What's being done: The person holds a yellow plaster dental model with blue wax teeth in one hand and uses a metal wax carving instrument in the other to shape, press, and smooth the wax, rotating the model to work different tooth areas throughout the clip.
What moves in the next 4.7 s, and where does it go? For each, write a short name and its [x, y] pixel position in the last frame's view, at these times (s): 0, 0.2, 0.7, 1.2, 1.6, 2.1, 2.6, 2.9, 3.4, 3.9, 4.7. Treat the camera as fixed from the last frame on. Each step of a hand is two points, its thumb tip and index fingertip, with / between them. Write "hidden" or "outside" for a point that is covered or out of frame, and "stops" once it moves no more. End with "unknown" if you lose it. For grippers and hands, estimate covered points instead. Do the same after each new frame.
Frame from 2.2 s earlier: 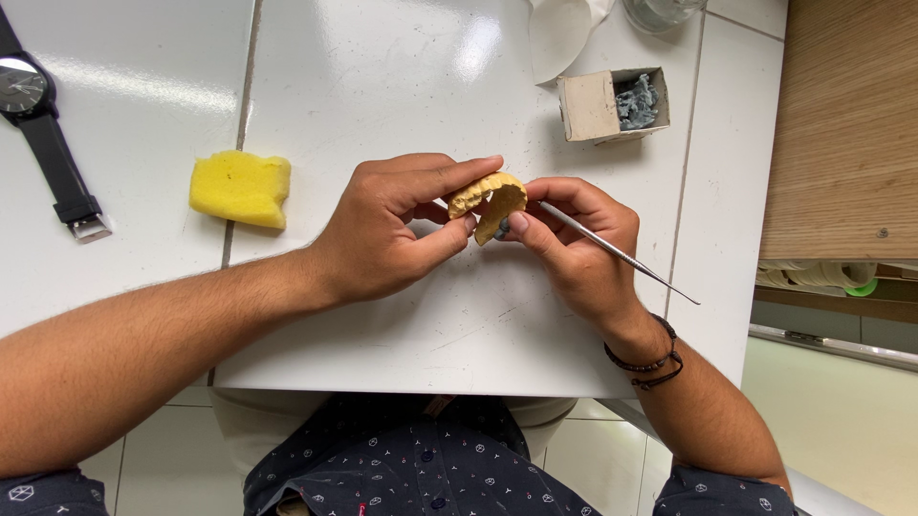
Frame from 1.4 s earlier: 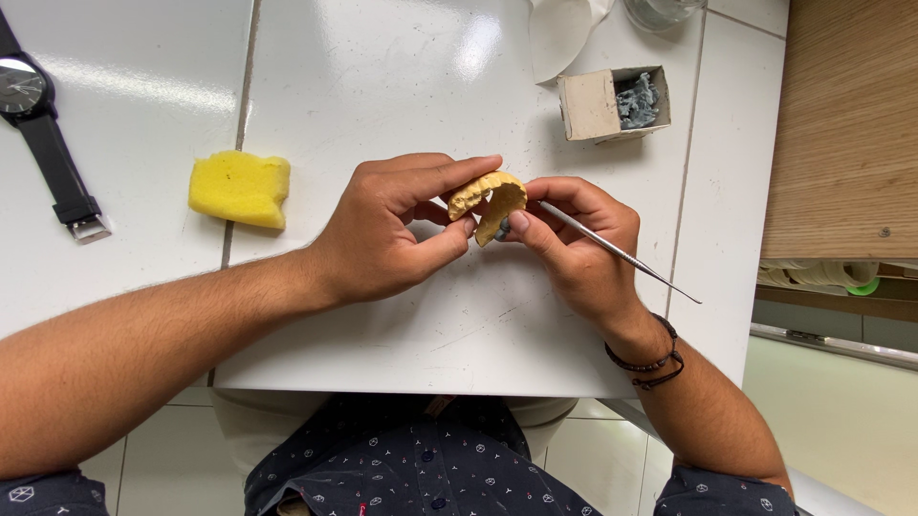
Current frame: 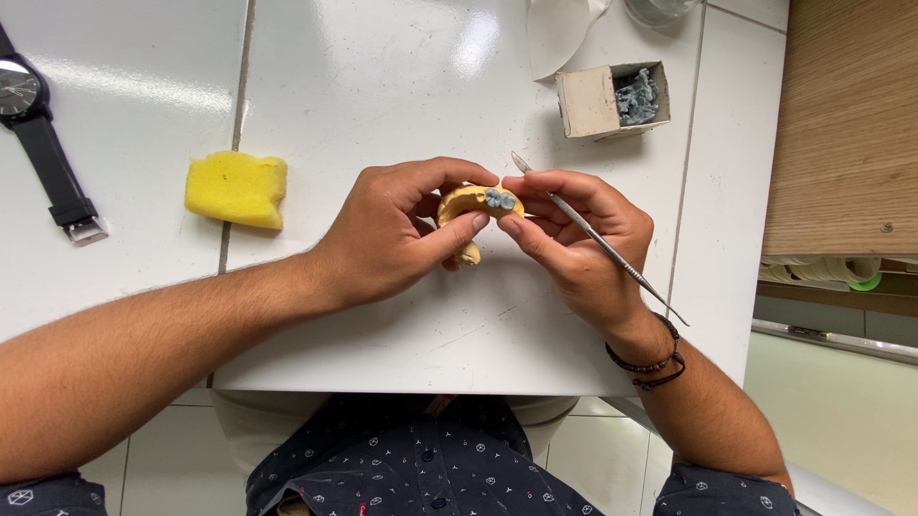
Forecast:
yellow dental model with blue wax teeth: [479, 205] [477, 205] [477, 206] [474, 201] [472, 195] [474, 197] [472, 204] [471, 212] [460, 229] [467, 232] [466, 234]
metal wax carving instrument: [600, 239] [597, 243] [597, 243] [610, 233] [620, 234] [617, 243] [617, 264] [614, 283] [609, 300] [602, 328] [599, 333]
left hand: [479, 220]/[497, 187] [479, 220]/[487, 193] [474, 218]/[488, 188] [470, 212]/[493, 172] [471, 207]/[488, 173] [476, 208]/[489, 177] [479, 219]/[490, 184] [478, 225]/[488, 190] [492, 285]/[471, 224] [491, 269]/[476, 224] [489, 269]/[475, 227]
right hand: [515, 222]/[527, 174] [513, 221]/[525, 177] [511, 220]/[523, 179] [548, 192]/[539, 156] [557, 189]/[554, 158] [541, 202]/[544, 187] [541, 216]/[557, 206] [531, 233]/[556, 220] [513, 259]/[534, 246] [507, 265]/[529, 266] [502, 267]/[524, 266]

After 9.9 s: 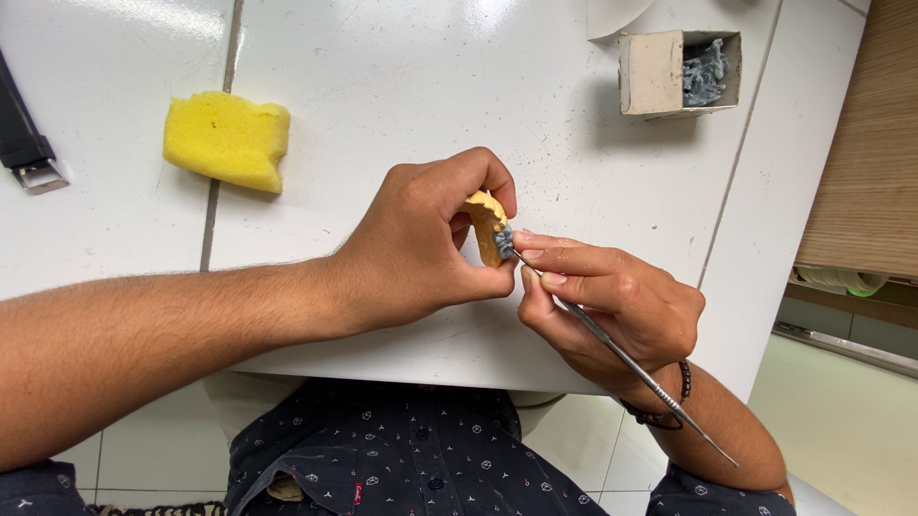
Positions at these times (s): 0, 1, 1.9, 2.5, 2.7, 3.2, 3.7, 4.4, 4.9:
metal wax carving instrument: [622, 355] [623, 358] [625, 360] [634, 354] [650, 340] [598, 368] [634, 348] [623, 352] [621, 351]
left hand: [508, 265]/[497, 217] [511, 266]/[497, 218] [510, 269]/[499, 220] [521, 268]/[507, 210] [530, 281]/[514, 212] [529, 273]/[508, 209] [531, 271]/[502, 198] [527, 266]/[500, 199] [523, 265]/[499, 201]
right hand: [520, 265]/[554, 273] [519, 270]/[555, 279] [520, 272]/[559, 281] [540, 271]/[581, 277] [571, 262]/[615, 261] [538, 287]/[579, 300] [550, 265]/[587, 269] [537, 259]/[574, 268] [537, 260]/[574, 270]

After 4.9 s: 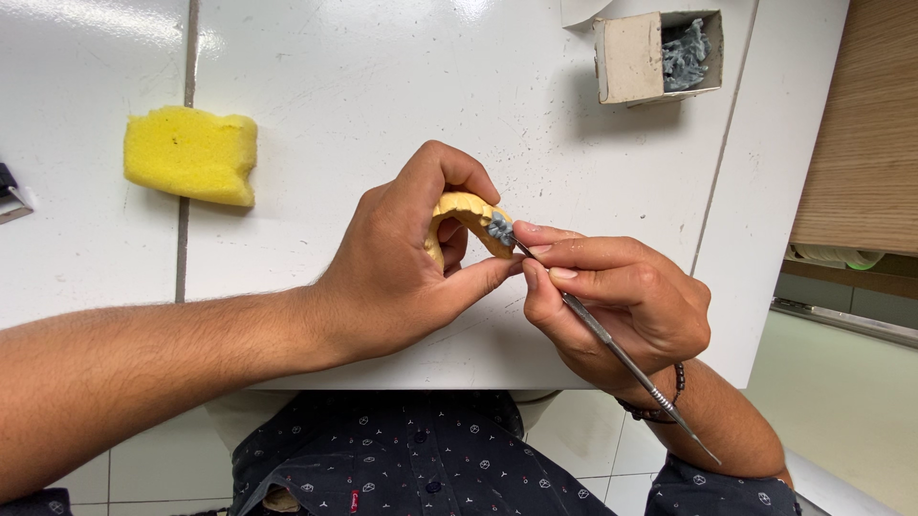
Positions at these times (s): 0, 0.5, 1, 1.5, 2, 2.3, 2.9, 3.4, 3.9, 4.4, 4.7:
yellow dental model with blue wax teeth: [475, 221] [472, 223] [471, 223] [471, 224] [473, 230] [476, 235] stops
metal wax carving instrument: [614, 347] [624, 348] [614, 352] [613, 354] [630, 349] [637, 358] [629, 358] [630, 362] stops
left hand: [512, 263]/[481, 200] [509, 271]/[482, 209] [499, 273]/[482, 211] [498, 274]/[481, 212] [496, 282]/[484, 218] [496, 288]/[482, 228] stops
right hand: [524, 258]/[562, 266] [530, 262]/[568, 269] [520, 267]/[557, 275] [518, 269]/[555, 278] [533, 277]/[566, 278] [533, 284]/[569, 284] [520, 284]/[562, 291] [518, 284]/[559, 293] [525, 290]/[564, 297] stops

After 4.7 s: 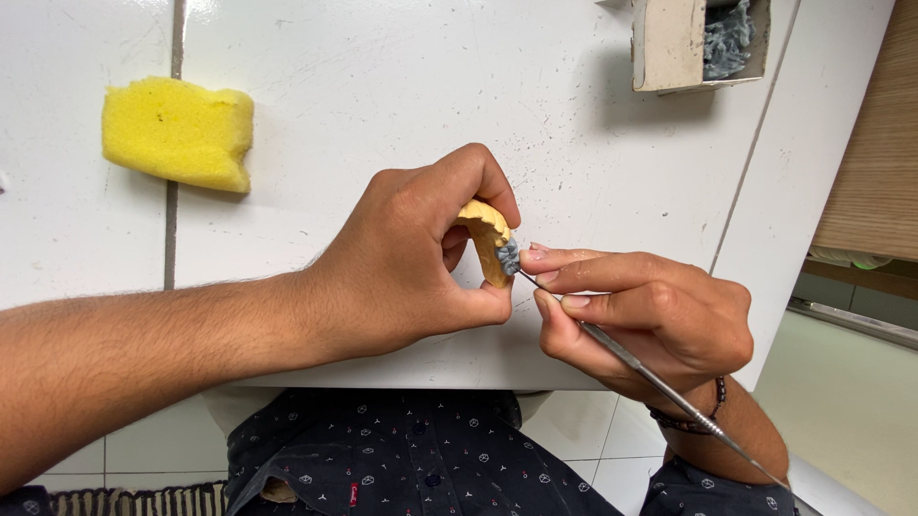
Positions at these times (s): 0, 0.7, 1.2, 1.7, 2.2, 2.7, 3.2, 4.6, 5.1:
yellow dental model with blue wax teeth: [489, 234] [490, 223] [486, 209] [485, 210] [485, 214] [484, 215] [484, 214] [480, 221] [478, 219]
metal wax carving instrument: [648, 376] [605, 383] [719, 346] [664, 329] [647, 343] [645, 345] [643, 346] [766, 352] [678, 320]
left hand: [503, 288]/[495, 225] [516, 277]/[500, 209] [532, 264]/[508, 188] [534, 262]/[502, 181] [529, 260]/[496, 189] [531, 258]/[496, 183] [528, 258]/[495, 187] [527, 277]/[495, 204] [522, 275]/[492, 206]
right hand: [536, 290]/[579, 299] [525, 329]/[575, 317] [701, 282]/[628, 254] [567, 260]/[600, 253] [555, 258]/[598, 267] [553, 259]/[597, 267] [553, 260]/[594, 269] [709, 263]/[642, 225] [578, 263]/[586, 235]

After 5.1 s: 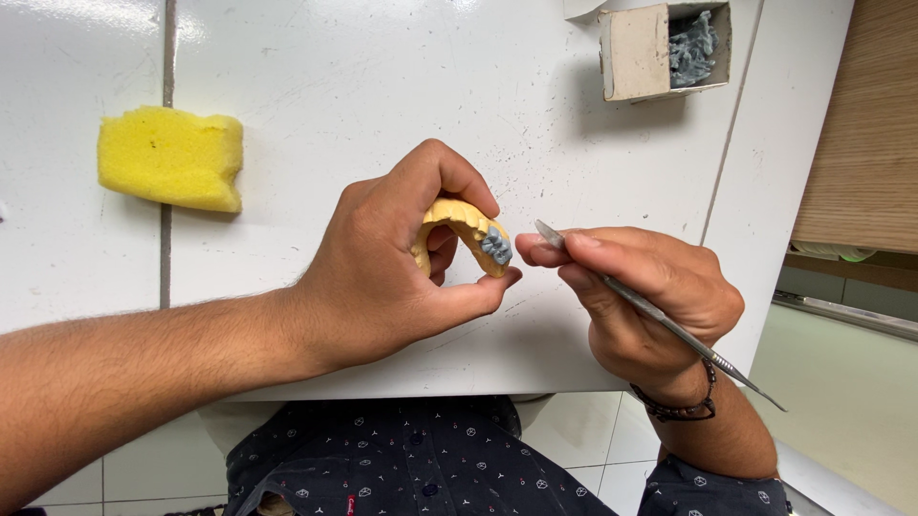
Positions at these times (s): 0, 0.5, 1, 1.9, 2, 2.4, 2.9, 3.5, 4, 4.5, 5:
yellow dental model with blue wax teeth: [465, 228] [466, 227] [465, 227] [465, 228] [465, 230] [464, 233] [476, 297] [465, 256] [467, 251] [475, 270] [472, 255]
metal wax carving instrument: [660, 317] [648, 346] [642, 347] [645, 356] [652, 358] [616, 376] [686, 323] [654, 339] [643, 349] [701, 278] [679, 279]
left hand: [510, 280]/[478, 214] [511, 273]/[475, 214] [509, 270]/[475, 214] [507, 273]/[475, 216] [508, 275]/[476, 217] [504, 287]/[475, 219] [509, 373]/[497, 295] [500, 316]/[480, 253] [490, 306]/[480, 244] [491, 306]/[489, 257] [495, 308]/[485, 245]
right hand: [563, 266]/[569, 239] [534, 279]/[573, 274] [527, 275]/[566, 273] [531, 277]/[573, 282] [539, 279]/[578, 283] [574, 364]/[535, 281] [723, 316]/[600, 244] [550, 294]/[561, 281] [528, 295]/[552, 288] [633, 245]/[589, 237] [686, 238]/[578, 241]

